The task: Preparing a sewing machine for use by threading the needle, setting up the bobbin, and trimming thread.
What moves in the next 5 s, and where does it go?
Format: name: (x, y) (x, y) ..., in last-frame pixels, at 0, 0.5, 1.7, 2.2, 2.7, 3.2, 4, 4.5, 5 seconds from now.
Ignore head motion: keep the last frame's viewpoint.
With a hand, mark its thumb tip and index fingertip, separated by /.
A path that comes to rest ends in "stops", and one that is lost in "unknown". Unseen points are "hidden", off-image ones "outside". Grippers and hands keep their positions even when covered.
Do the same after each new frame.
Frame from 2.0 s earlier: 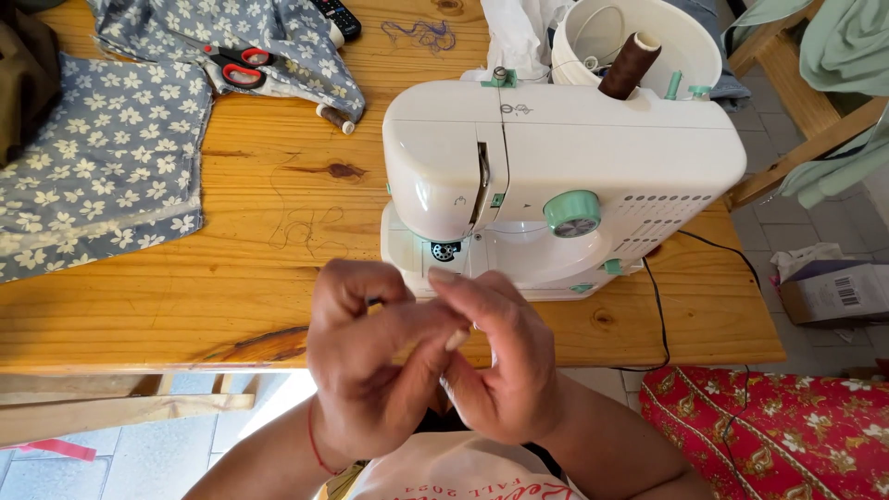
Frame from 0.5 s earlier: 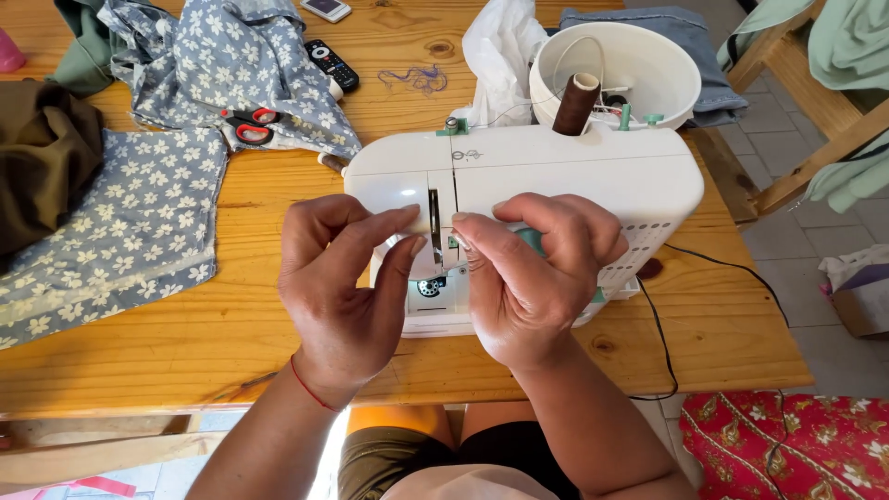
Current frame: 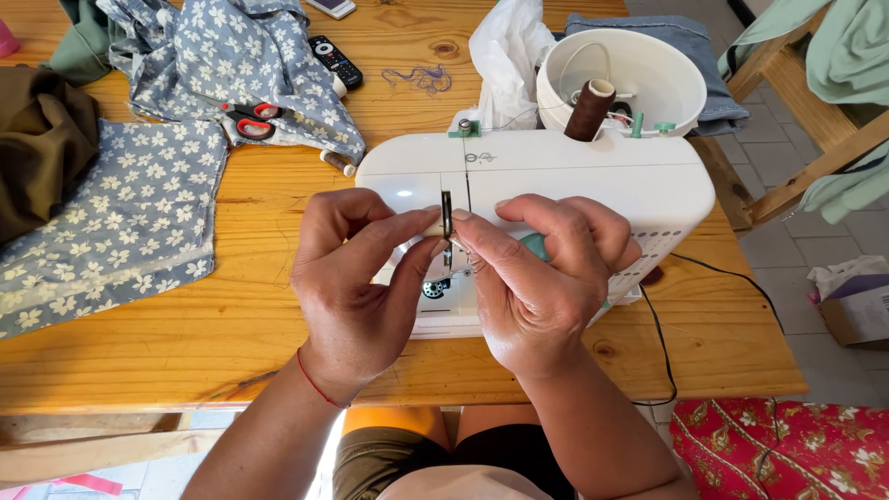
brown sewing thread: (449, 237) (440, 231) (381, 360) (376, 385) (436, 385) (447, 339) (445, 337) (429, 337) (428, 337)
left hand: (432, 235)/(429, 211) (411, 218)/(418, 227) (321, 324)/(368, 298) (397, 333)/(423, 314) (436, 459)/(443, 477) (439, 444)/(438, 458) (431, 432)/(435, 445) (419, 422)/(423, 434) (403, 420)/(412, 421)
right hand: (490, 221)/(458, 221) (467, 217)/(449, 210) (359, 382)/(338, 383) (359, 448)/(347, 447) (463, 330)/(442, 328) (445, 299)/(445, 298) (452, 285)/(459, 296) (438, 271)/(481, 306) (434, 273)/(472, 304)

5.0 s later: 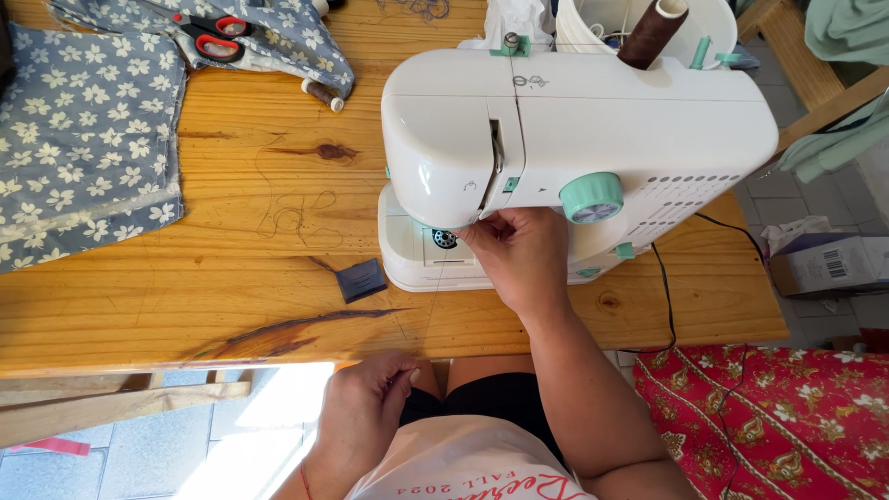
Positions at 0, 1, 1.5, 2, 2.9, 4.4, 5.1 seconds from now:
brown sewing thread: (439, 286) (438, 295) (434, 308) (442, 296) (440, 285) (508, 214) (518, 175)
left hand: (409, 371)/(418, 371) (426, 382)/(436, 393) (464, 401)/(466, 398) (455, 372)/(467, 363) (452, 359)/(468, 354) (465, 362)/(468, 358) (462, 359)/(467, 357)
right hand: (450, 217)/(490, 251) (453, 256)/(482, 262) (593, 257)/(610, 246) (562, 214)/(617, 189) (556, 244)/(572, 250) (529, 218)/(537, 184) (522, 174)/(532, 161)

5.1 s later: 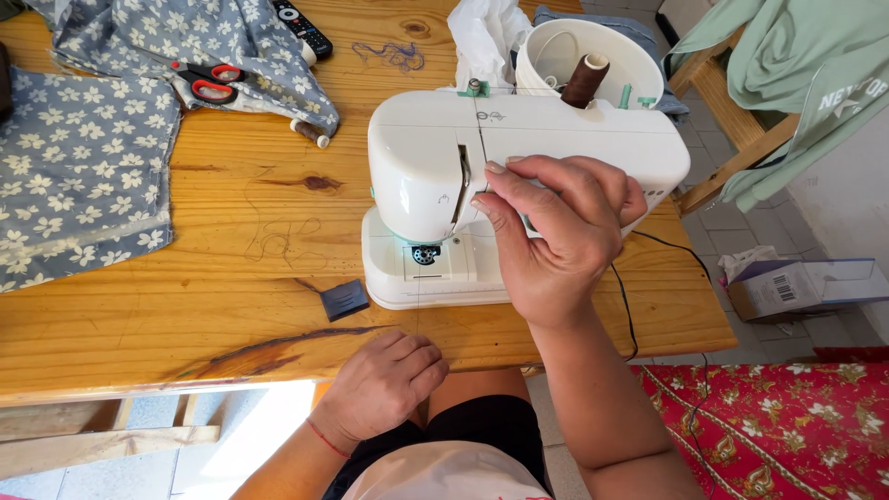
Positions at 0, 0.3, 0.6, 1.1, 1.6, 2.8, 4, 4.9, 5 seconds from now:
brown sewing thread: (481, 192) (485, 187) (486, 183) (487, 182) (487, 180) (488, 183) (491, 181) (496, 178) (499, 178)
right hand: (481, 185)/(488, 174) (480, 181)/(486, 176) (481, 181)/(486, 177) (494, 178)/(485, 176) (484, 178)/(486, 180) (470, 185)/(480, 171) (486, 180)/(486, 171) (495, 181)/(491, 173) (504, 176)/(497, 172)

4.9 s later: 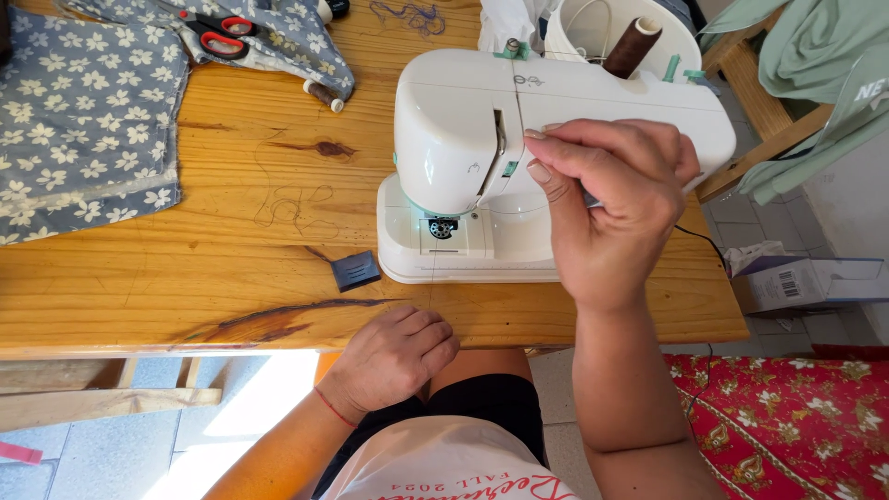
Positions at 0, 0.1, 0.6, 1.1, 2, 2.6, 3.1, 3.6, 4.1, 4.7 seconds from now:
brown sewing thread: (528, 150) (532, 150) (544, 151) (537, 159) (521, 156) (524, 154) (483, 239) (453, 268) (440, 305) (430, 251)
left hand: (450, 341)/(453, 342) (449, 342)/(454, 342) (448, 344)/(454, 343) (449, 341)/(453, 344) (448, 341)/(454, 344) (451, 342)/(455, 343) (463, 382)/(461, 373) (418, 351)/(424, 353) (439, 278)/(444, 267) (407, 282)/(414, 282)
right hand: (534, 152)/(529, 143) (542, 148)/(536, 143) (557, 146)/(546, 145) (532, 156)/(545, 149) (513, 162)/(527, 139) (520, 151)/(526, 139) (530, 244)/(541, 224) (459, 290)/(442, 289) (450, 348)/(435, 355) (467, 206)/(470, 208)

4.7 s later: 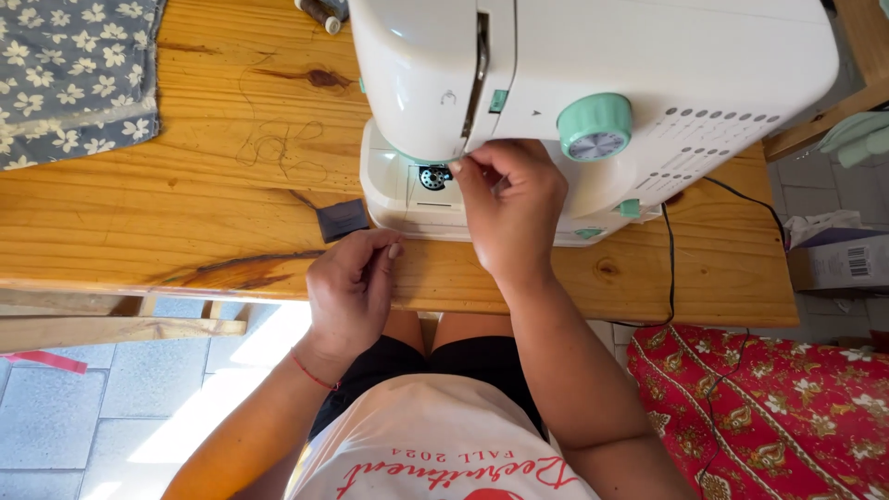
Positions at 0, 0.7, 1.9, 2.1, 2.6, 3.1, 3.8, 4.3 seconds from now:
brown sewing thread: (417, 208) (413, 203) (411, 204) (410, 203) (413, 204) (413, 205) (412, 233) (384, 297)
left hand: (391, 241)/(398, 242) (384, 242)/(393, 241) (387, 242)/(396, 243) (387, 241)/(396, 242) (389, 242)/(398, 244) (390, 242)/(399, 243) (393, 280)/(404, 274) (372, 277)/(387, 251)
right hand: (463, 156)/(466, 160) (470, 151)/(464, 144) (497, 140)/(482, 150) (496, 125)/(505, 112) (467, 153)/(459, 144) (475, 159)/(471, 147) (458, 210)/(458, 197) (387, 324)/(386, 324)

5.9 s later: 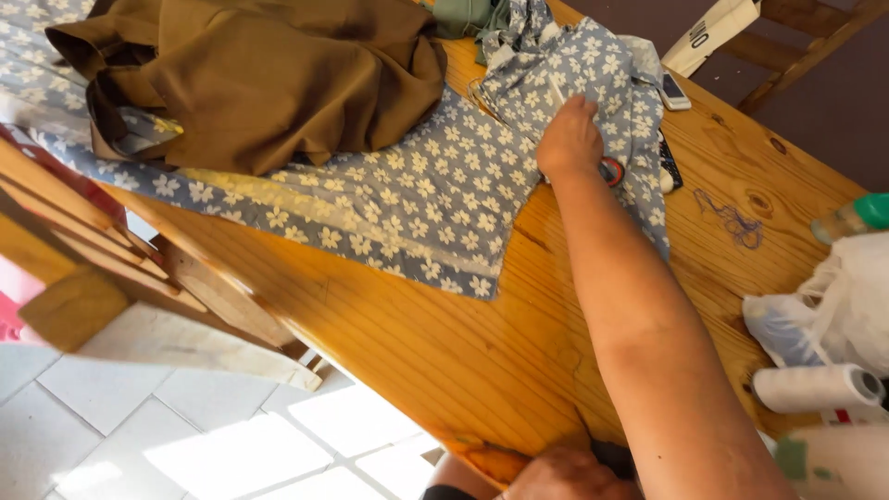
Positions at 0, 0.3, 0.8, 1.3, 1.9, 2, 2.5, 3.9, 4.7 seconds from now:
red and black scissors: (606, 168) (552, 240) outside outside outside outside outside outside outside
left hand: outside (597, 498)/(606, 484) outside outside outside outside outside outside outside
right hand: (560, 128)/(573, 110) (527, 83)/(515, 122) outside outside outside outside outside outside outside

